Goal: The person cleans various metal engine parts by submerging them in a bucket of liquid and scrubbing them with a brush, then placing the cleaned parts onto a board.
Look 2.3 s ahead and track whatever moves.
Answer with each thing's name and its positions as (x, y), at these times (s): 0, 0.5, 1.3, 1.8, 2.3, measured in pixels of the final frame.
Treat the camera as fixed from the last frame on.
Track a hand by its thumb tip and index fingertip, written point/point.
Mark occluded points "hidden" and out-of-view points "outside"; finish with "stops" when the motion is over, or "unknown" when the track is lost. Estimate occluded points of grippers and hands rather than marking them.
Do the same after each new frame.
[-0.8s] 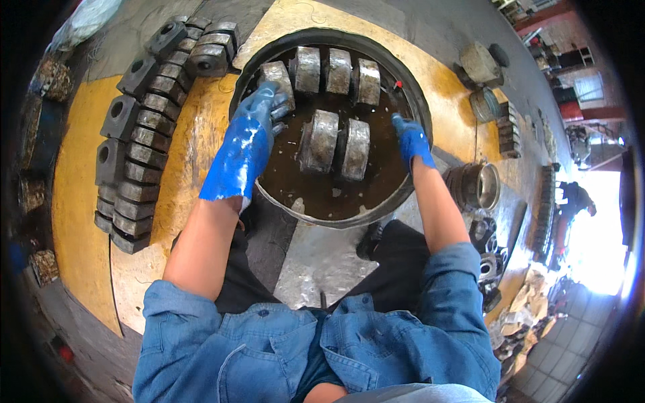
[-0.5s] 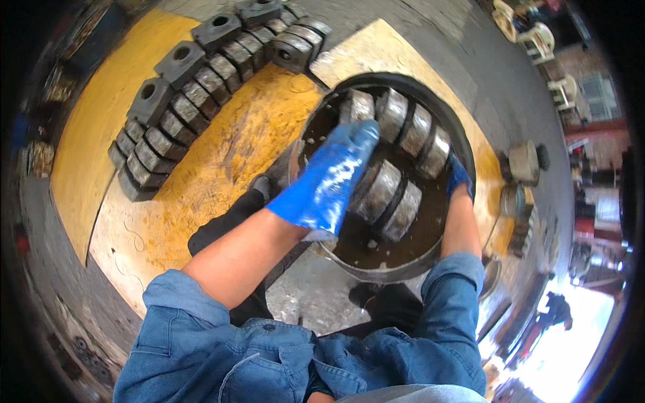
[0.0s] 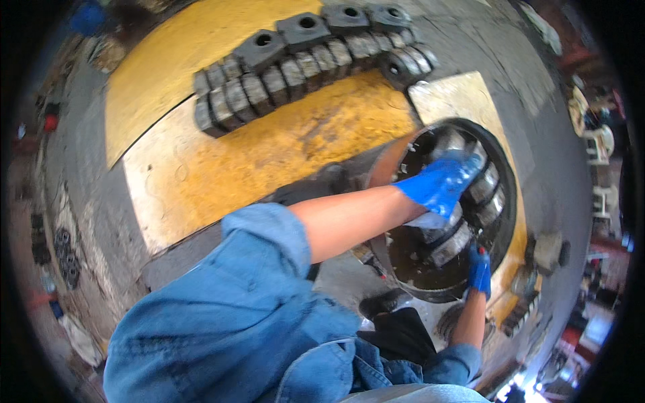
dark metal bearing block: (208, 118) (208, 118) (213, 117) (215, 146) (231, 178)
red-tipped cleaning brush: (480, 249) (451, 269) (439, 280) (433, 270) (432, 269)
left hand: (477, 152)/(489, 162) (293, 65)/(308, 69) (216, 109)/(217, 109) (220, 143)/(218, 136) (226, 161)/(231, 165)
right hand: (473, 245)/(470, 250) (442, 258)/(446, 258) (433, 273)/(440, 273) (426, 268)/(431, 268) (427, 266)/(432, 268)

